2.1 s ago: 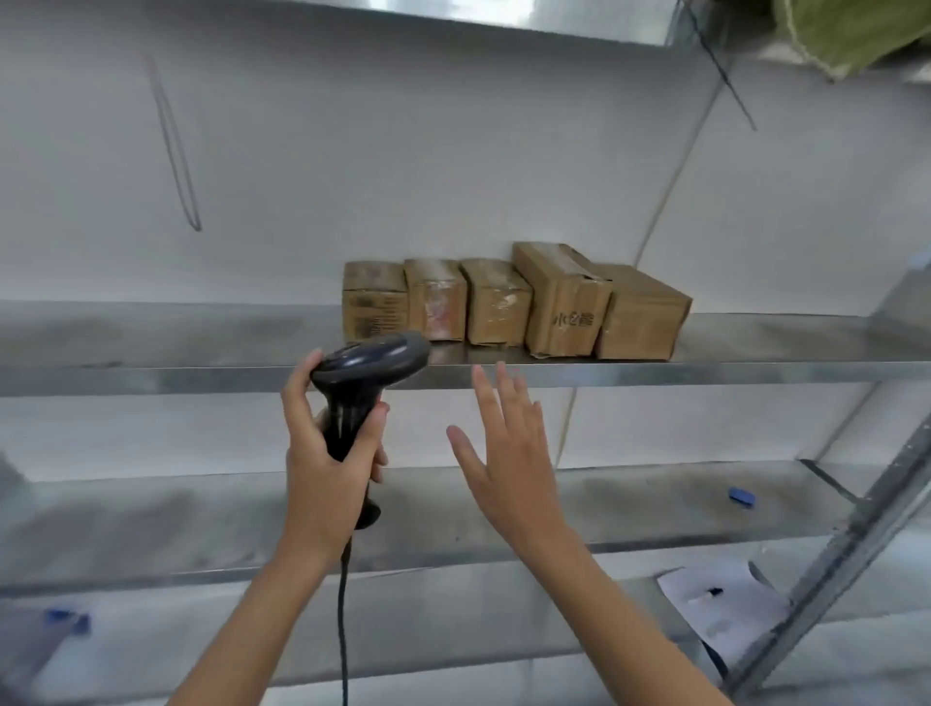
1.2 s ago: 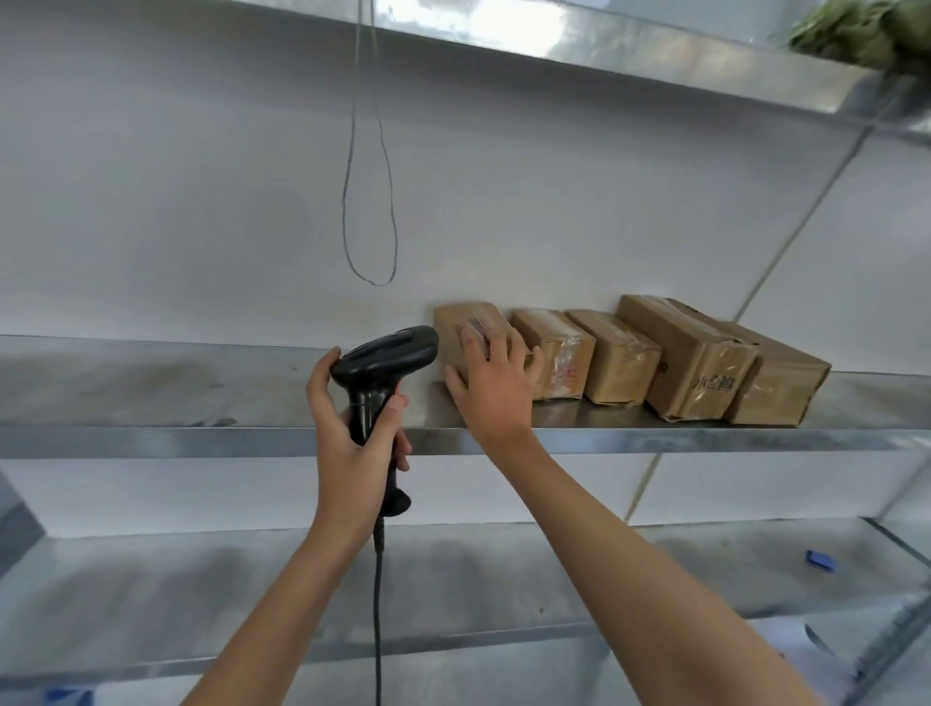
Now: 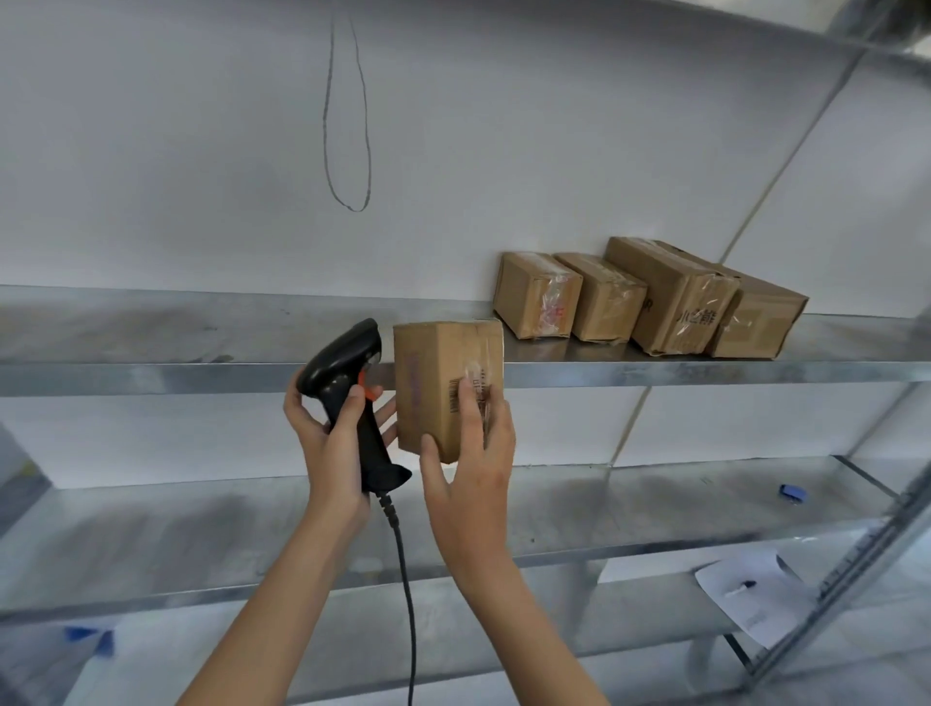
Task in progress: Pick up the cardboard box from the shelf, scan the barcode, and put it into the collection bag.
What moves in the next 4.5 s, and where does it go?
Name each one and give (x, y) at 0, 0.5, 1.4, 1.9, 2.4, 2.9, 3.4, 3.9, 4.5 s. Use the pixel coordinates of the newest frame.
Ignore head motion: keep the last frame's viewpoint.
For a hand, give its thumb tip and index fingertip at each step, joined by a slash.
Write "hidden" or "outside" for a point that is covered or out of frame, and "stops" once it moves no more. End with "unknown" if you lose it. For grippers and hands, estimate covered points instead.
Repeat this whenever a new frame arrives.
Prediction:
black handheld barcode scanner: (343, 386) (344, 410) (367, 510) (373, 534) (394, 553) (399, 547) (516, 537) (855, 567) outside
small cardboard box with green-edged label: (448, 387) (451, 417) (460, 523) (464, 534) (518, 528) (523, 526) (621, 554) outside outside
left hand: (362, 388)/(319, 368) (364, 420)/(318, 390) (388, 529)/(334, 478) (397, 552)/(345, 495) (410, 583)/(375, 507) (414, 572)/(379, 505) (524, 565)/(509, 502) (851, 597)/(860, 532) outside
right hand: (427, 434)/(469, 377) (417, 459)/(495, 386) (417, 571)/(496, 486) (435, 577)/(507, 504) (480, 565)/(556, 513) (484, 564)/(559, 511) (579, 586)/(656, 543) (916, 646)/outside outside

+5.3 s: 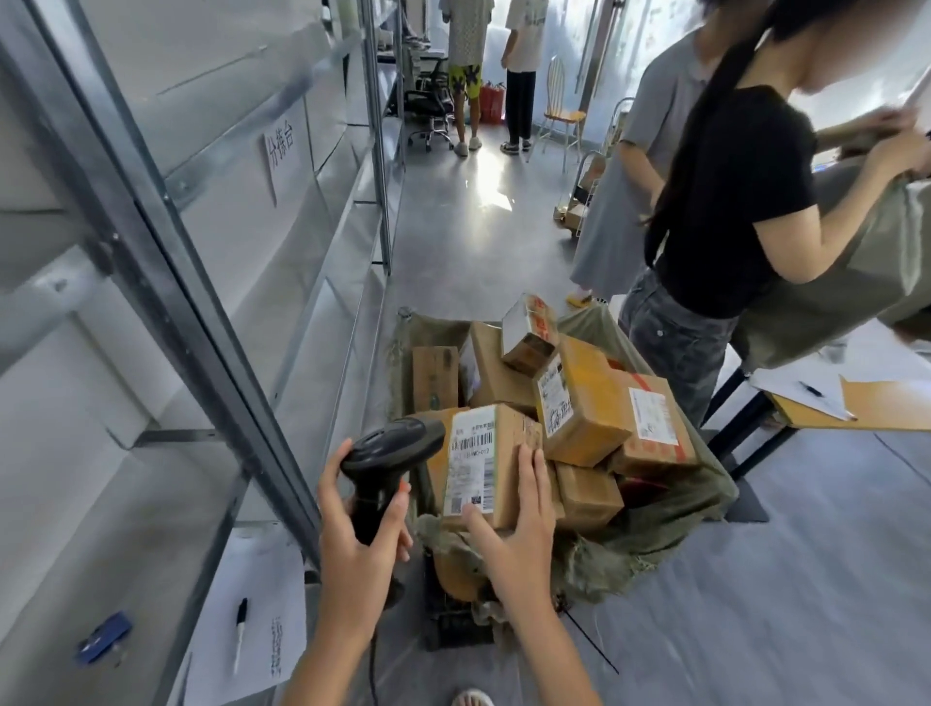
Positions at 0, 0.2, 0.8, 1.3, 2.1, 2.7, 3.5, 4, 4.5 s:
black handheld barcode scanner: (381, 470) (369, 437) (357, 452) (347, 521) hidden hidden hidden hidden hidden
small cardboard box with green-edged label: (489, 466) (470, 369) (458, 358) (460, 364) (460, 364) hidden hidden hidden hidden
left hand: (402, 494)/(364, 442) (390, 462)/(353, 413) (377, 483)/(343, 433) (369, 545)/(321, 497) unknown
right hand: (463, 502)/(524, 439) (452, 398)/(502, 346) (441, 374)/(478, 339) (439, 449)/(477, 389) outside unknown

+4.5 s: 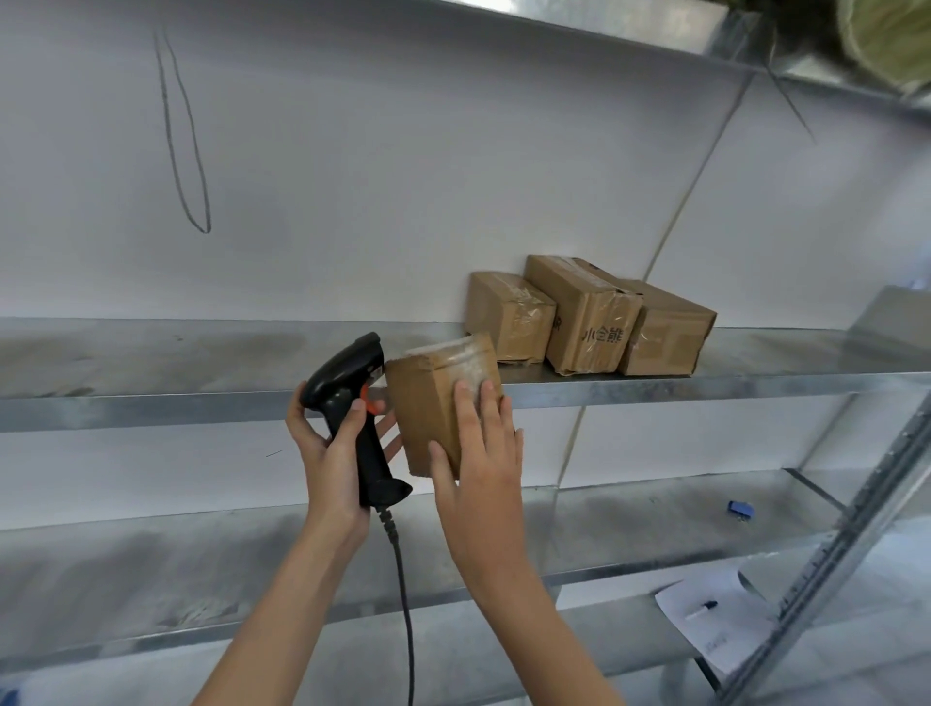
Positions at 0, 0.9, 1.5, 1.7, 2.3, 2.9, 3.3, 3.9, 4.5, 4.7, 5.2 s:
black handheld barcode scanner: (346, 400) (373, 469) (441, 542) (447, 556) (488, 602) (471, 597) (478, 605) (490, 604) (695, 605) (850, 635) outside
small taped cardboard box with handwritten label: (442, 403) (467, 501) (539, 568) (572, 577) (606, 583) (586, 583) (623, 578) (629, 576) (851, 660) outside outside
left hand: (364, 400)/(322, 376) (387, 482)/(346, 440) (470, 562)/(412, 502) (473, 587)/(424, 518) (494, 641)/(476, 566) (485, 638)/(456, 552) (484, 641)/(468, 560) (493, 640)/(484, 565) (701, 647)/(694, 570) (842, 675)/(855, 603) outside
right hand: (436, 439)/(467, 377) (447, 539)/(499, 454) (486, 602)/(568, 522) (553, 619)/(621, 549) (604, 614)/(655, 563) (565, 597)/(629, 559) (570, 609)/(659, 568) (580, 607)/(665, 568) (775, 688)/(890, 676) outside outside

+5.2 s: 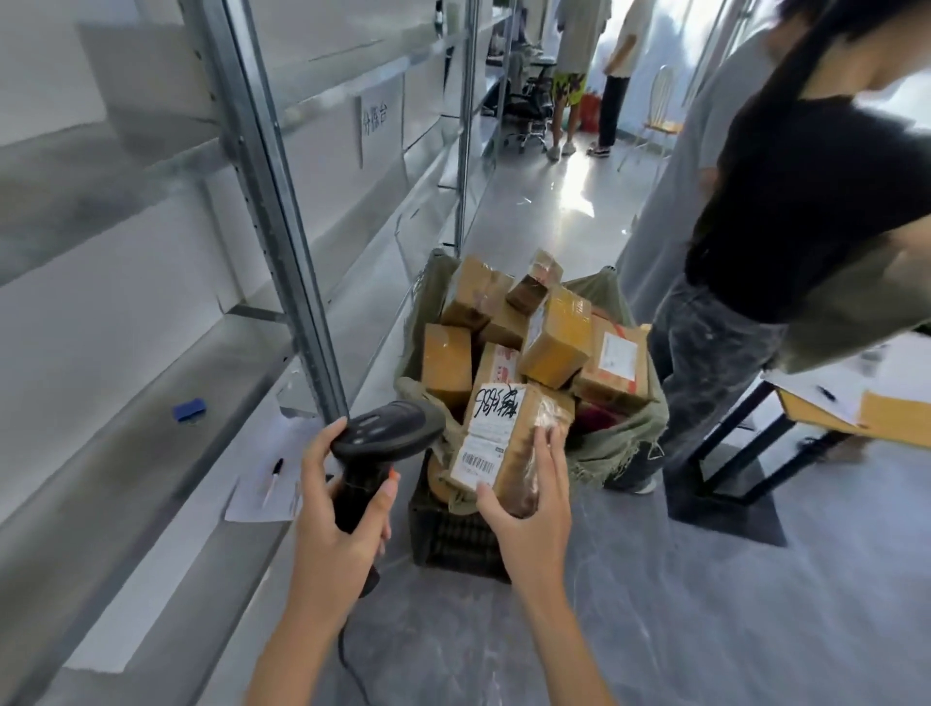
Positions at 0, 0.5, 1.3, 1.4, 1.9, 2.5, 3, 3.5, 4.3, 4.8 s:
black handheld barcode scanner: (375, 456) (381, 321) (390, 284) (390, 296) (305, 444) hidden hidden hidden hidden hidden
small taped cardboard box with handwritten label: (511, 444) (493, 309) (502, 289) (501, 288) (502, 314) hidden hidden hidden hidden hidden
left hand: (391, 486)/(357, 426) (392, 350)/(369, 298) (399, 306)/(382, 262) (399, 322)/(380, 273) (328, 469)/(286, 420) unknown
right hand: (478, 485)/(541, 425) (471, 343)/(517, 303) (480, 307)/(519, 279) (477, 309)/(515, 278) (408, 388)/(435, 336) outside unknown

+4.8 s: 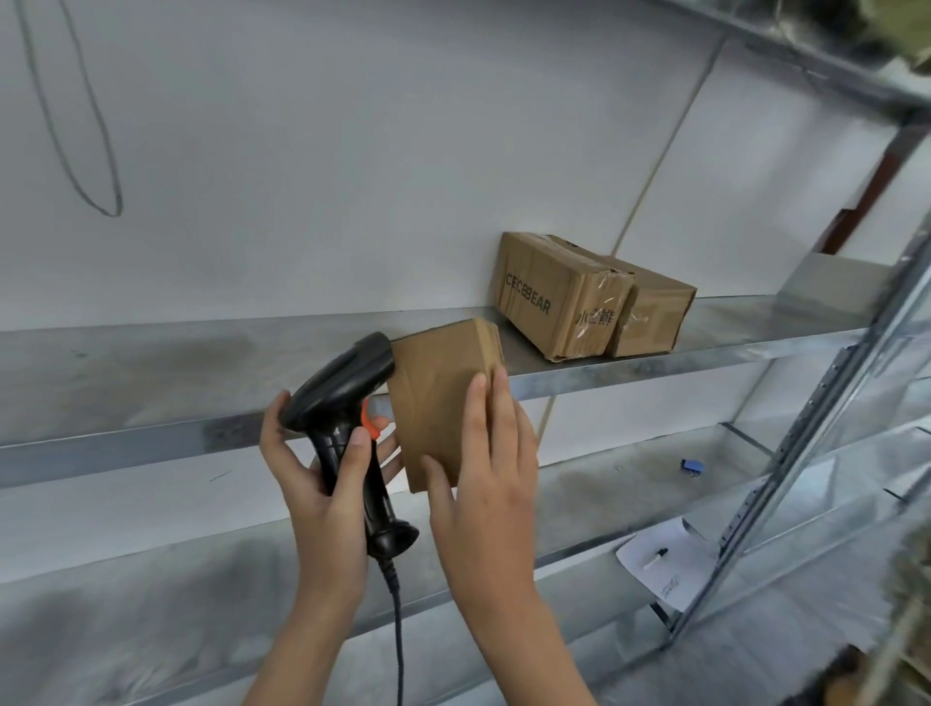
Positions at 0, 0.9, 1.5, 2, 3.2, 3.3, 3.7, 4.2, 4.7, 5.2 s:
black handheld barcode scanner: (340, 418) (398, 500) (409, 583) (448, 642) (432, 586) (435, 581) (440, 571) (483, 552) (776, 541) outside
small cardboard box with blue-marked label: (445, 403) (505, 517) (551, 550) (592, 561) (554, 552) (549, 550) (558, 543) (600, 548) (900, 632) outside
left hand: (365, 423)/(292, 388) (418, 517)/(359, 460) (433, 613)/(386, 540) (456, 683)/(436, 597) (444, 621)/(419, 552) (445, 615)/(420, 545) (450, 601)/(426, 537) (493, 582)/(471, 517) (783, 568)/(772, 504) outside
right hand: (422, 451)/(484, 377) (439, 573)/(560, 478) (557, 601)/(612, 544) (589, 618)/(648, 561) (551, 604)/(604, 544) (548, 604)/(600, 541) (555, 595)/(608, 534) (601, 596)/(653, 542) (910, 672)/outside outside

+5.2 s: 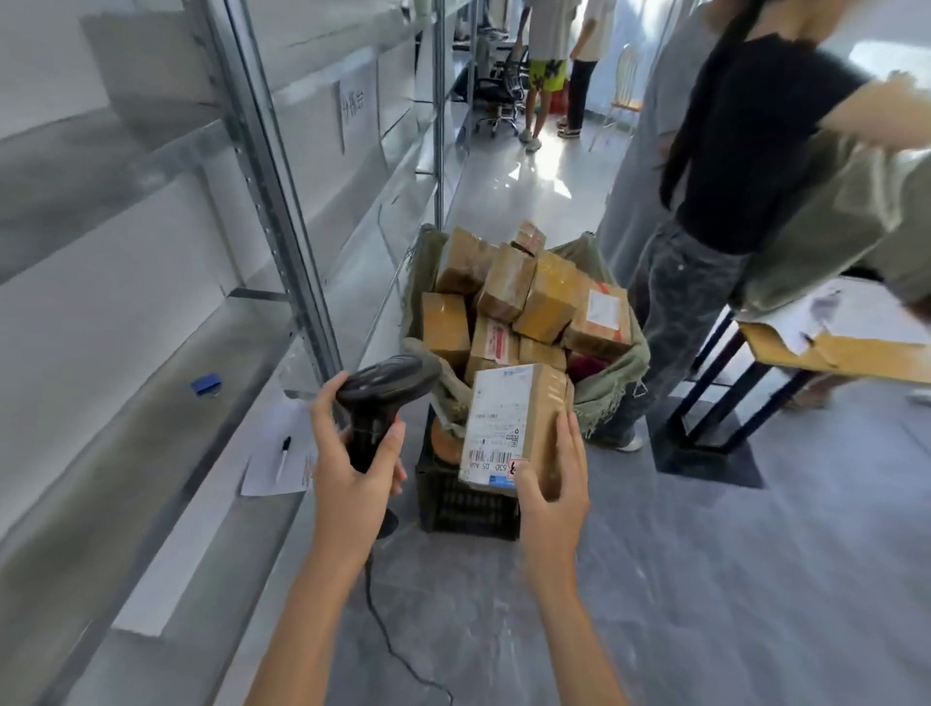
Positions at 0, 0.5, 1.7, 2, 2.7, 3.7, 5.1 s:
black handheld barcode scanner: (380, 409) (390, 297) (373, 271) (335, 336) outside hidden hidden
small cardboard box with blue-marked label: (515, 428) (472, 342) (457, 300) (457, 300) (457, 300) (457, 300) hidden
left hand: (399, 427)/(357, 374) (403, 312)/(375, 270) (387, 285)/(360, 245) (352, 348)/(310, 306) unknown
right hand: (519, 461)/(559, 411) (465, 358)/(497, 322) (435, 301)/(459, 284) (424, 342)/(443, 310) outside unknown

